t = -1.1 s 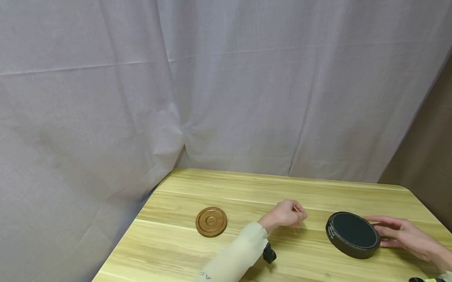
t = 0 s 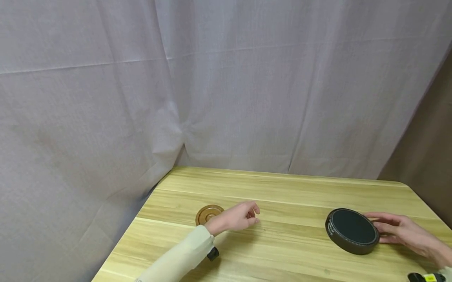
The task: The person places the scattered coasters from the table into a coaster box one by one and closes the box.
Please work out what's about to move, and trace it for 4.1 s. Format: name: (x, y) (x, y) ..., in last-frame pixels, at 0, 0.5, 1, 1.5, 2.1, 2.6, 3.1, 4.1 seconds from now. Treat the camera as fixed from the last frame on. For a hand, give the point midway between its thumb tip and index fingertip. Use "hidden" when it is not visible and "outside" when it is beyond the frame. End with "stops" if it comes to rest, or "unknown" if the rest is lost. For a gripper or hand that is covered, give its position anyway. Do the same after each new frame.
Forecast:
round brown wooden coaster: (210, 218) (210, 218) (210, 218) (210, 218) (211, 220) (216, 218) (223, 216) (252, 206)
left hand: (266, 216) (235, 210) (222, 206) (216, 212) (216, 210) (221, 207) (230, 200) (254, 190)

